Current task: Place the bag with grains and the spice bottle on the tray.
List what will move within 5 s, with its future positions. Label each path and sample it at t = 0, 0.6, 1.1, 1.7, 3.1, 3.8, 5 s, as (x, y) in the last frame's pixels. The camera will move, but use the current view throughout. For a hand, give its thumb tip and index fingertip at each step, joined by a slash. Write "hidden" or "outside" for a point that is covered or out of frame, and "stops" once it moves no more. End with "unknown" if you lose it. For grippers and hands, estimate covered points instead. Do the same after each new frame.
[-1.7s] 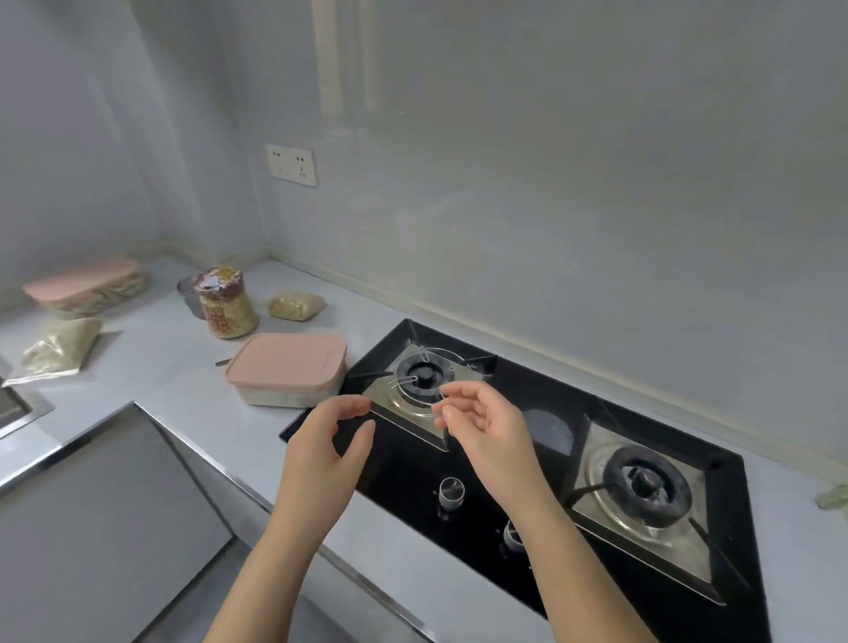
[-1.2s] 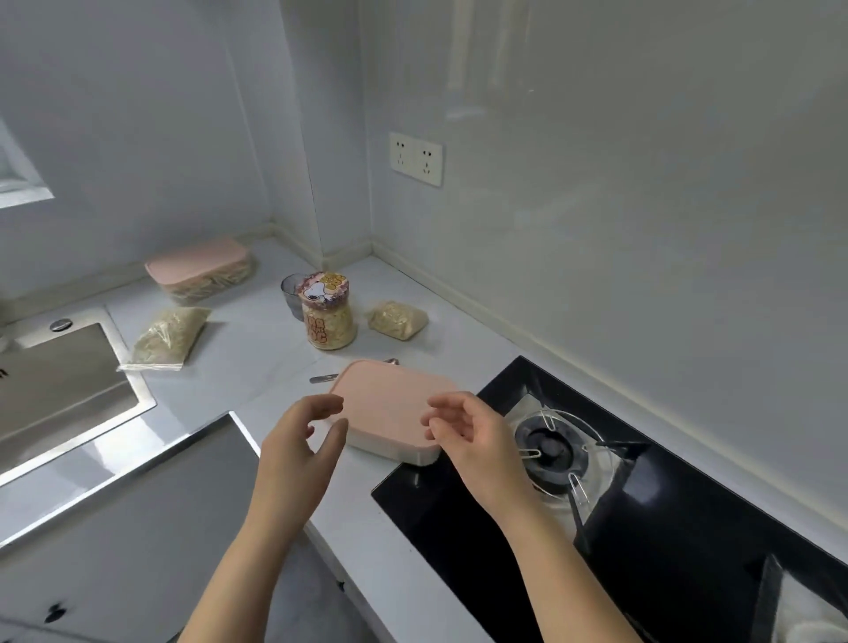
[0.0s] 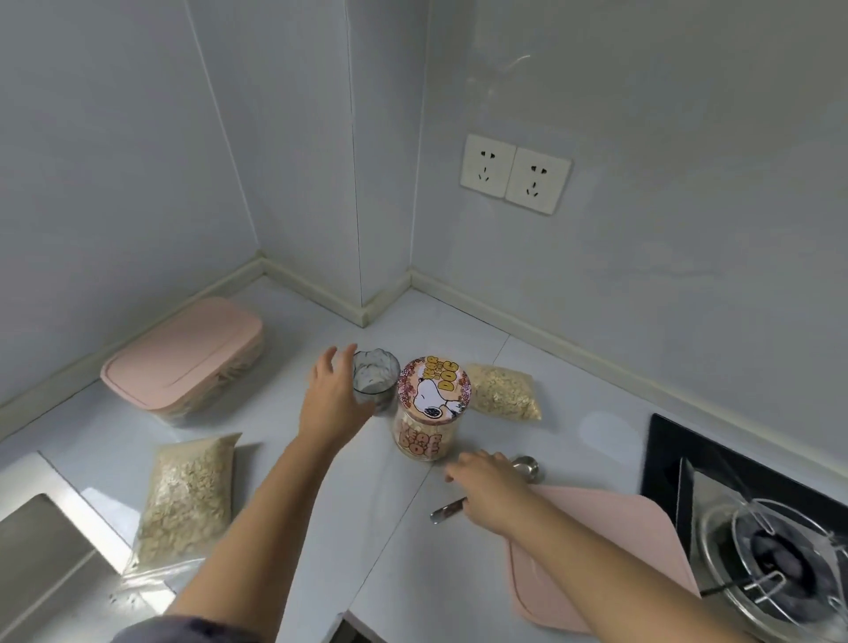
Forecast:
gray textured glass cup: (375, 379) (364, 400) (351, 490) (338, 484) outside hidden outside
metal spoon: (460, 504) (486, 487) (473, 483) (429, 448) hidden hidden outside
left hand: (375, 402)/(349, 346) (372, 410)/(377, 375) (340, 519)/(381, 465) (359, 521)/(318, 438) outside unknown
right hand: (469, 491)/(446, 469) (478, 483)/(457, 469) (470, 481)/(446, 474) (446, 440)/(438, 439) unknown

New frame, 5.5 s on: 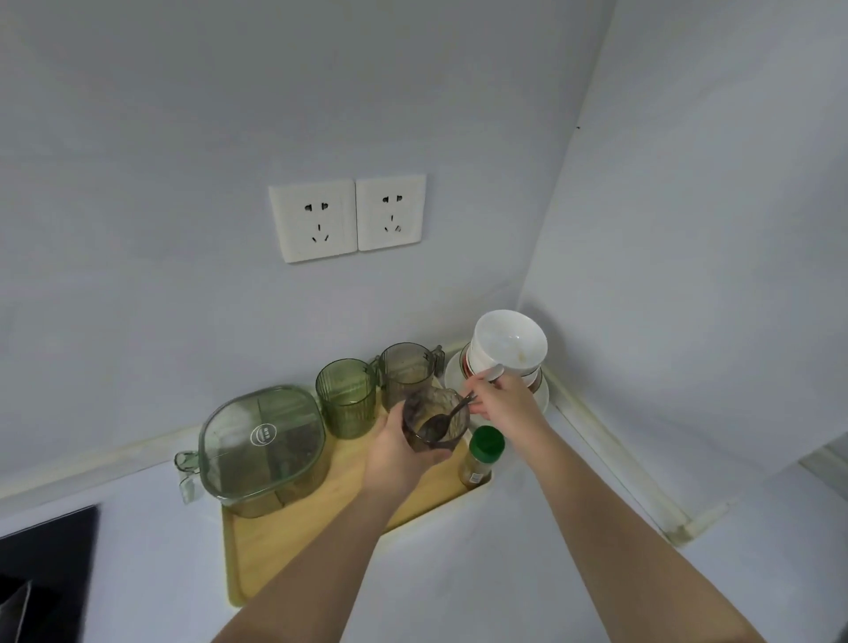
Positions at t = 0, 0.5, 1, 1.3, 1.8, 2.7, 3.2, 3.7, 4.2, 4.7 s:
metal spoon: (461, 404) (470, 407) (479, 402) (479, 405) (479, 405) hidden hidden hidden hidden hidden
left hand: (452, 451)/(413, 400) (457, 447)/(419, 404) (460, 447)/(427, 406) (443, 464)/(404, 422) (276, 613)/(266, 590) unknown
right hand: (471, 377)/(465, 381) (478, 384)/(468, 390) (490, 393)/(480, 392) (505, 407)/(501, 418) (392, 551)/(367, 532) unknown

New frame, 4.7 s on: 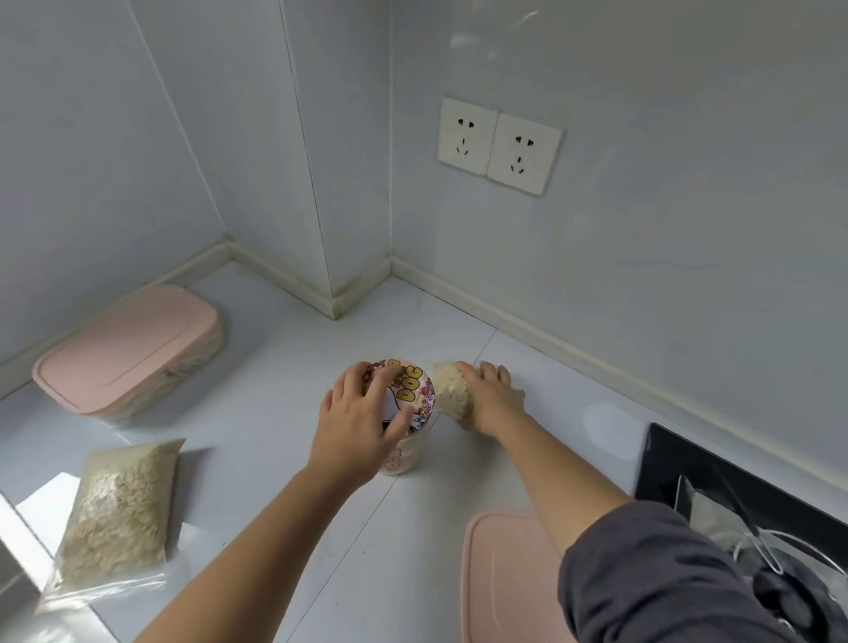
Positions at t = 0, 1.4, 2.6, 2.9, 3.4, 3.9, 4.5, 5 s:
smaller zip bag of oats: (456, 391) (339, 551) (253, 548) (257, 546) (253, 551) (258, 561) (257, 556) (269, 566)
larger zip bag of oats: (118, 518) (118, 518) (118, 518) (120, 509) (101, 500) (176, 536) (238, 472) (264, 514)
left hand: (407, 403)/(395, 368) (309, 500)/(314, 504) outside/(89, 607) outside/(85, 600) (28, 474)/(23, 484) (133, 485)/(124, 499) (191, 444)/(196, 454) (241, 495)/(244, 497)
right hand: (458, 421)/(459, 363) (340, 608)/(345, 495) (266, 516)/(263, 518) (268, 516)/(267, 515) (261, 522)/(258, 526) (270, 543)/(268, 544) (272, 534)/(268, 541) (282, 530)/(282, 534)

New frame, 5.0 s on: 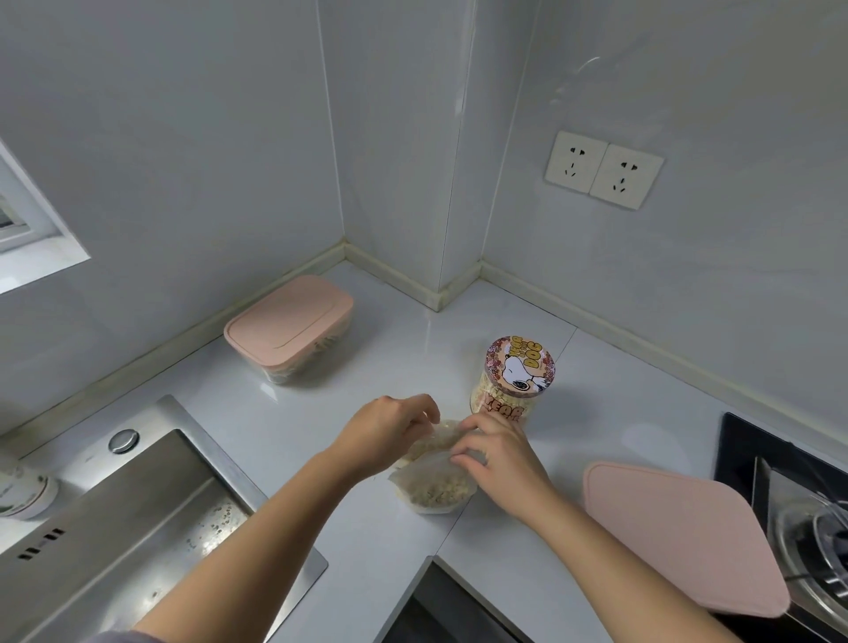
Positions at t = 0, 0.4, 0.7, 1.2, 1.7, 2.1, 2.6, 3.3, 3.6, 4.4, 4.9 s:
smaller zip bag of oats: (435, 484) (435, 479) (431, 479) (430, 486) (437, 487) (398, 505) (47, 596) outside outside outside outside
larger zip bag of oats: (432, 443) (432, 436) (399, 510) (427, 435) hidden hidden hidden hidden hidden hidden hidden
white detergent bottle with green cap: (23, 488) (23, 488) (23, 488) (23, 488) (23, 488) (23, 488) (23, 488) outside outside outside hidden
left hand: (428, 419)/(429, 422) (416, 452)/(396, 454) (412, 431)/(395, 437) (404, 459)/(394, 459) (426, 448)/(414, 451) (372, 463)/(366, 472) outside outside outside outside outside
right hand: (452, 452)/(450, 456) (448, 443)/(451, 449) (452, 434)/(453, 440) (448, 456)/(448, 459) (454, 446)/(456, 450) (405, 445)/(407, 447) (121, 459)/(118, 446) outside (2, 489)/(11, 432) outside outside

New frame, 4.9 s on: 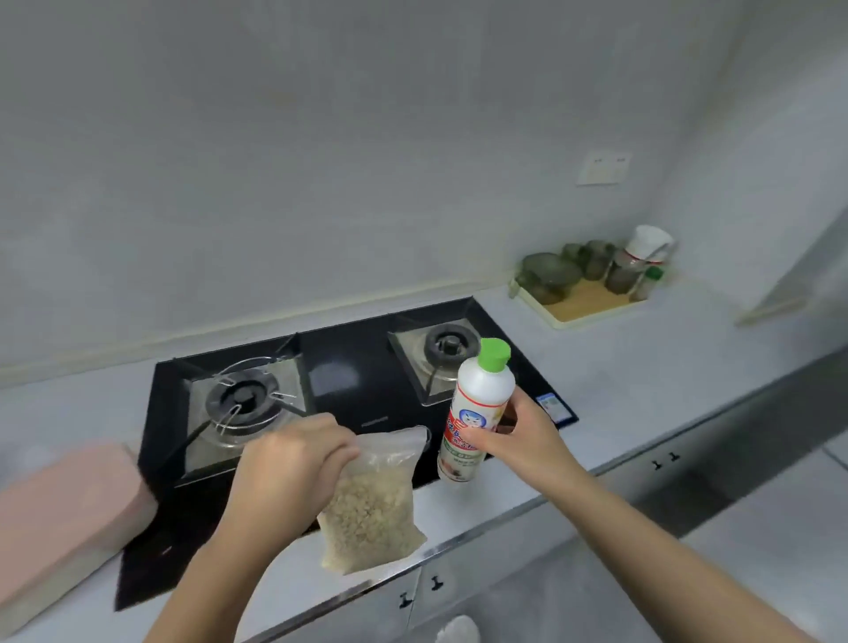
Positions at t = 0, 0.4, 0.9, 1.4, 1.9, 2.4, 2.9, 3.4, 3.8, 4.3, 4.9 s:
smaller zip bag of oats: (370, 506) (576, 364) (658, 303) (702, 273) (713, 273) (698, 279) (661, 268) (656, 266) (641, 264) stops
white detergent bottle with green cap: (474, 412) (641, 362) (740, 327) (810, 307) (807, 312) (798, 316) stops
left hand: (352, 443)/(352, 456) (564, 336)/(556, 351) (651, 280)/(643, 295) (681, 265)/(671, 274) (681, 265)/(678, 273) (664, 271)/(663, 275) (636, 253)/(637, 260) (628, 261)/(617, 251) (632, 286)/(610, 275) (631, 290)/(602, 281) (634, 279)/(608, 275)
right hand: (458, 433)/(472, 386) (630, 370)/(644, 344) (728, 327)/(745, 319) (798, 303)/(819, 303) (788, 309)/(813, 314) (700, 302)/(697, 291) (650, 273)/(645, 269) (641, 272)/(637, 271) (637, 295)/(630, 283) (632, 294)/(620, 279) (629, 287)/(618, 274)

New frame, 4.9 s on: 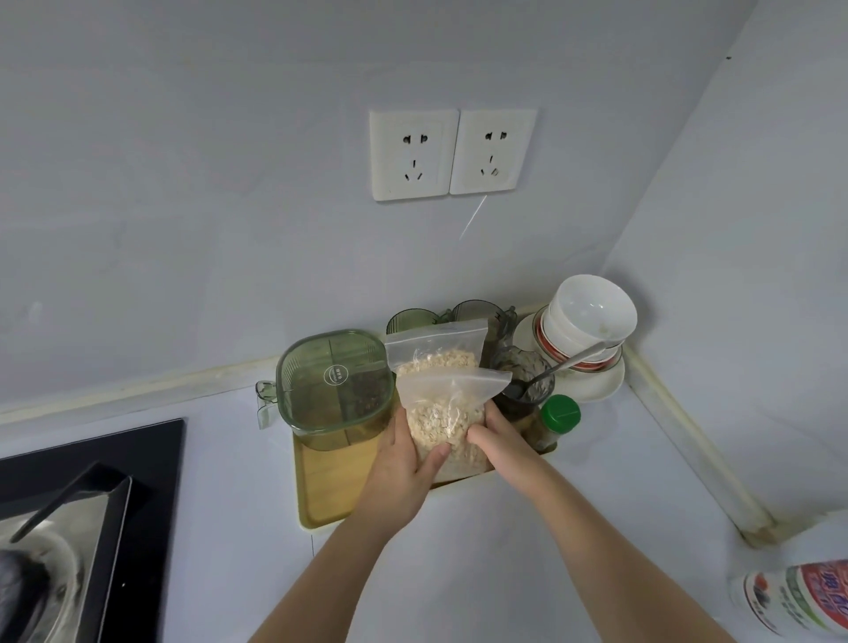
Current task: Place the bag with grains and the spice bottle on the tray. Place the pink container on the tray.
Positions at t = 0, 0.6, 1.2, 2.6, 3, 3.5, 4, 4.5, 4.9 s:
smaller zip bag of oats: (445, 422) (441, 425) (374, 545) hidden hidden hidden hidden hidden hidden
left hand: (454, 437)/(427, 398) (432, 450)/(411, 410) outside unknown
right hand: (463, 431)/(455, 390) (462, 432)/(468, 395) outside unknown

